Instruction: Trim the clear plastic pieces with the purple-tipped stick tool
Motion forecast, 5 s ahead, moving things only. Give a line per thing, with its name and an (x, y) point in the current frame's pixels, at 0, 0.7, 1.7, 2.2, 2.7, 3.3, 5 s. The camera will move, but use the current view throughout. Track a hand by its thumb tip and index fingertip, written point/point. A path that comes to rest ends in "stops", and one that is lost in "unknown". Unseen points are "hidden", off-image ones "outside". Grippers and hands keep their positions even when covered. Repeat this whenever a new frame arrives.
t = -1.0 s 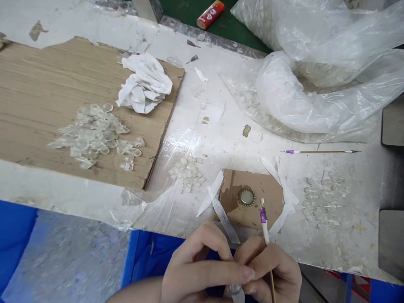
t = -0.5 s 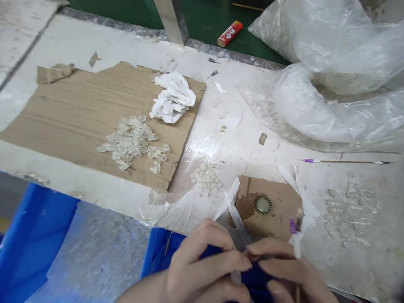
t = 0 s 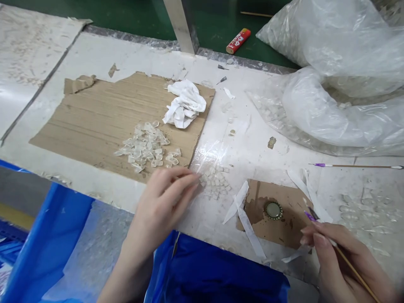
purple-tipped stick tool: (339, 251) (326, 264) (337, 295) (337, 295) (350, 289) (345, 298) (334, 273)
clear plastic piece: hidden (213, 225) (264, 261) (266, 259) (260, 259) (264, 255) (266, 259)
left hand: (189, 176)/(199, 173) (210, 214)/(212, 216) (270, 259)/(262, 258) (268, 250)/(265, 254) (264, 256)/(264, 256) (269, 251)/(265, 260) (271, 255)/(266, 259)
right hand: (310, 231)/(305, 221) (293, 232)/(283, 230) (317, 294)/(288, 282) (316, 288)/(286, 277) (317, 275)/(289, 256) (342, 300)/(309, 280) (294, 240)/(283, 236)

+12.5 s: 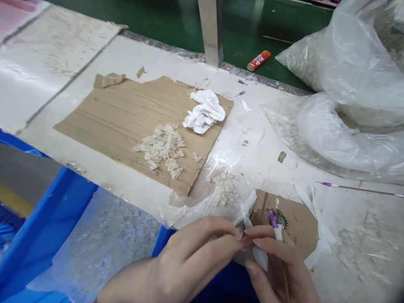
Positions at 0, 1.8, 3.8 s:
purple-tipped stick tool: (282, 252) hidden (271, 247)
clear plastic piece: (241, 235) (239, 232) (240, 246)
left hand: (228, 244)/(242, 244) (231, 215)/(239, 217) (235, 256)/(233, 249)

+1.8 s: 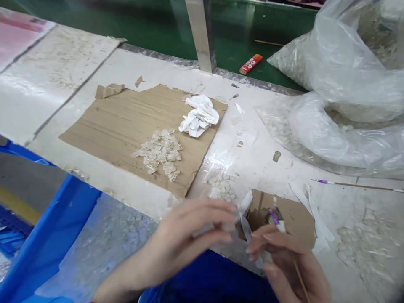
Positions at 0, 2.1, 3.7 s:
purple-tipped stick tool: hidden (262, 243) (276, 270)
clear plastic piece: (231, 229) (232, 243) (246, 278)
left hand: (223, 213)/(231, 215) (226, 252)/(226, 246) (246, 293)/(245, 277)

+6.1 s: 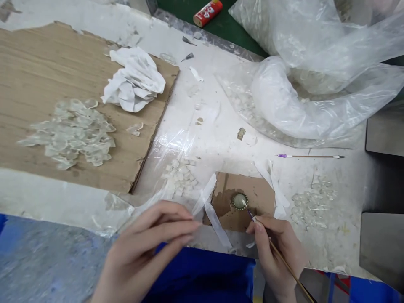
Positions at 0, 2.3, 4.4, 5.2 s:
purple-tipped stick tool: (278, 252) (288, 261) (279, 265) (278, 255)
clear plastic piece: (194, 231) (219, 250) (219, 248) (220, 246)
left hand: (180, 226)/(201, 228) (226, 250)/(228, 248) (217, 240)/(217, 246) (220, 237)/(218, 241)
right hand: (254, 220)/(249, 225) (269, 243)/(263, 236) (260, 263)/(249, 261) unknown

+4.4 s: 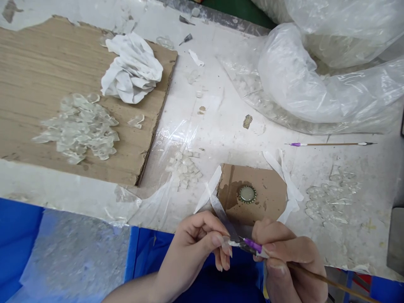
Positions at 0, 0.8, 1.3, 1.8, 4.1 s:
purple-tipped stick tool: (295, 268) (294, 255) (294, 249) (291, 269) (352, 234)
clear plastic piece: (225, 243) (226, 241) (227, 240) (228, 241) (230, 257)
left hand: (224, 235)/(224, 241) (227, 233)/(225, 237) (237, 239)/(228, 236) (239, 245)/(226, 239) (231, 259)/(224, 256)

